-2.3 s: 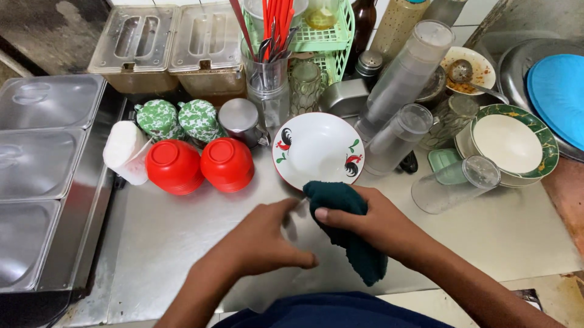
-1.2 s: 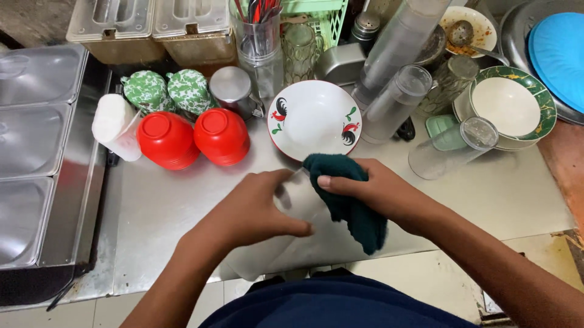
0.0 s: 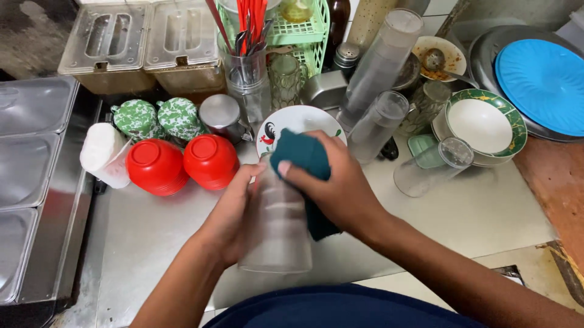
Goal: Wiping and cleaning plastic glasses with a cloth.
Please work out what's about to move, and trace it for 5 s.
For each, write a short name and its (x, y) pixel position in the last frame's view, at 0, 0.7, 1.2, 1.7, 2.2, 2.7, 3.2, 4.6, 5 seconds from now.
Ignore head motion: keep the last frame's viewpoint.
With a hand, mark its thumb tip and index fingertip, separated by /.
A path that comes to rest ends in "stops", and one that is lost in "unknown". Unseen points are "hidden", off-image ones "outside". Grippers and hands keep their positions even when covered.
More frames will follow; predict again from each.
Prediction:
dark green cloth: (306, 169) (284, 226) (301, 192) (328, 180) (374, 212) (374, 212) (374, 212) (374, 212) (346, 197)
clear plastic glass: (276, 217) (266, 203) (274, 229) (272, 216) (321, 192) (461, 58) (385, 119) (383, 114) (383, 114)
clear plastic glass: (433, 167) (433, 167) (433, 167) (433, 167) (433, 167) (433, 167) (433, 167) (366, 193) (280, 192)
left hand: (261, 166)/(293, 181) (263, 162)/(280, 175) (270, 167)/(293, 173) (264, 158)/(289, 177) (300, 160)/(301, 145) (277, 164)/(275, 159) (265, 179)/(267, 172) (343, 191)/(337, 182) (274, 186)/(287, 195)
right hand: (285, 171)/(294, 146) (287, 258)/(269, 205) (288, 219)/(285, 172) (313, 186)/(320, 161) (304, 212)/(308, 158) (419, 76)/(490, 27) (367, 130)/(399, 93) (378, 153)/(367, 150) (349, 207)/(364, 173)

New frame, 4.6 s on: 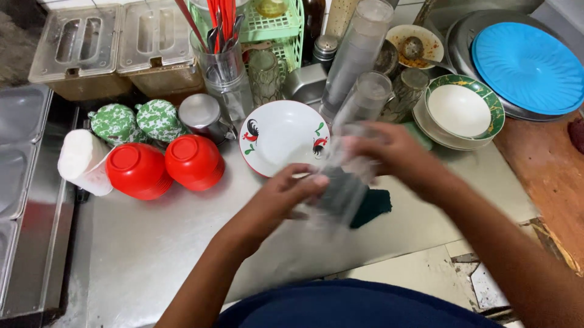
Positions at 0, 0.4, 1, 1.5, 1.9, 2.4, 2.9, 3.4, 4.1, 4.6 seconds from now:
dark green cloth: (360, 200) (328, 189) (324, 198) (257, 182) (205, 168) (212, 170) (193, 166) (221, 166) (217, 157) (216, 168)
clear plastic glass: (342, 182) (256, 185) (215, 178) (212, 156) (217, 163) (218, 158) (220, 153) (221, 151) (232, 153) (204, 145)
left hand: (320, 181)/(317, 174) (251, 180)/(267, 189) (188, 153)/(220, 152) (198, 136)/(220, 134) (201, 139)/(226, 142) (201, 136)/(229, 138) (206, 127)/(225, 130) (199, 127)/(224, 126) (202, 128)/(227, 129) (171, 114)/(204, 117)
right hand: (354, 142)/(345, 140) (334, 199)/(347, 165) (320, 200)/(322, 183) (249, 176)/(254, 165) (245, 192)/(220, 155) (245, 148)/(224, 148) (226, 191)/(204, 140) (236, 165)/(229, 147) (238, 180)/(231, 132) (251, 149)/(233, 144)

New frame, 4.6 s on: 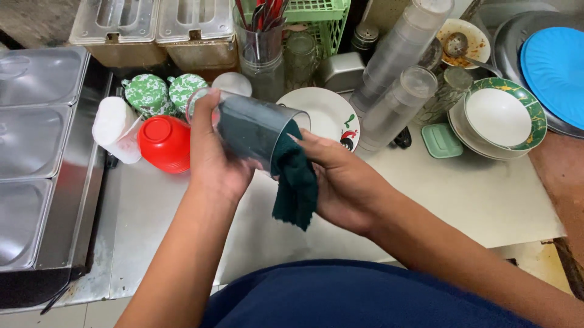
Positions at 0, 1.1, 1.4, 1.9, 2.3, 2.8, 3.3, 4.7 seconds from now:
dark green cloth: (278, 155) (285, 139) (284, 137) (284, 139) (284, 154) (272, 159) (276, 160) (285, 135)
clear plastic glass: (248, 128) (272, 118) (274, 132) (276, 131) (265, 132) (270, 142) (270, 141) (262, 172)
left hand: (214, 91)/(245, 98) (273, 99)/(287, 105) (262, 100)/(271, 109) (268, 100)/(279, 111) (247, 99)/(263, 107) (260, 111)/(271, 118) (256, 111)/(269, 116) (239, 130)/(268, 146)
right hand: (296, 137)/(274, 129) (290, 117)/(278, 111) (278, 150)/(281, 116) (278, 157)/(278, 118) (293, 140)/(278, 133) (279, 181)/(259, 134) (288, 133)/(261, 137) (263, 150)/(270, 116)

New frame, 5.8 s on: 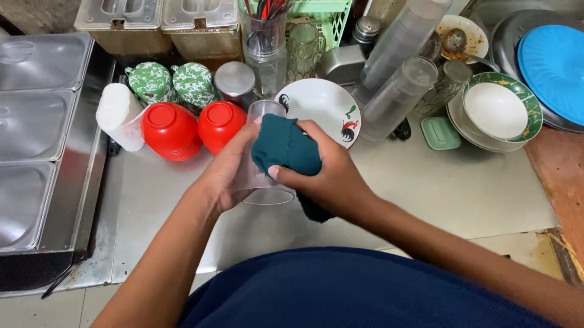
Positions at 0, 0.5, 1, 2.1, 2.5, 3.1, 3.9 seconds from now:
dark green cloth: (287, 153) (291, 152) (289, 148) (285, 147) (292, 133) (303, 116) (301, 131)
clear plastic glass: (267, 155) (268, 166) (270, 169) (269, 162) (274, 156) (279, 156) (279, 168)
left hand: (255, 121)/(278, 131) (256, 127)/(282, 145) (255, 128)/(286, 148) (253, 121)/(281, 135) (259, 120)/(284, 131) (264, 119)/(286, 139) (266, 133)/(287, 148)
right hand: (274, 174)/(283, 137) (277, 171)/(283, 139) (278, 171)/(284, 132) (272, 169)/(284, 129) (280, 154)/(288, 116) (288, 124)/(300, 97) (286, 144)/(308, 108)

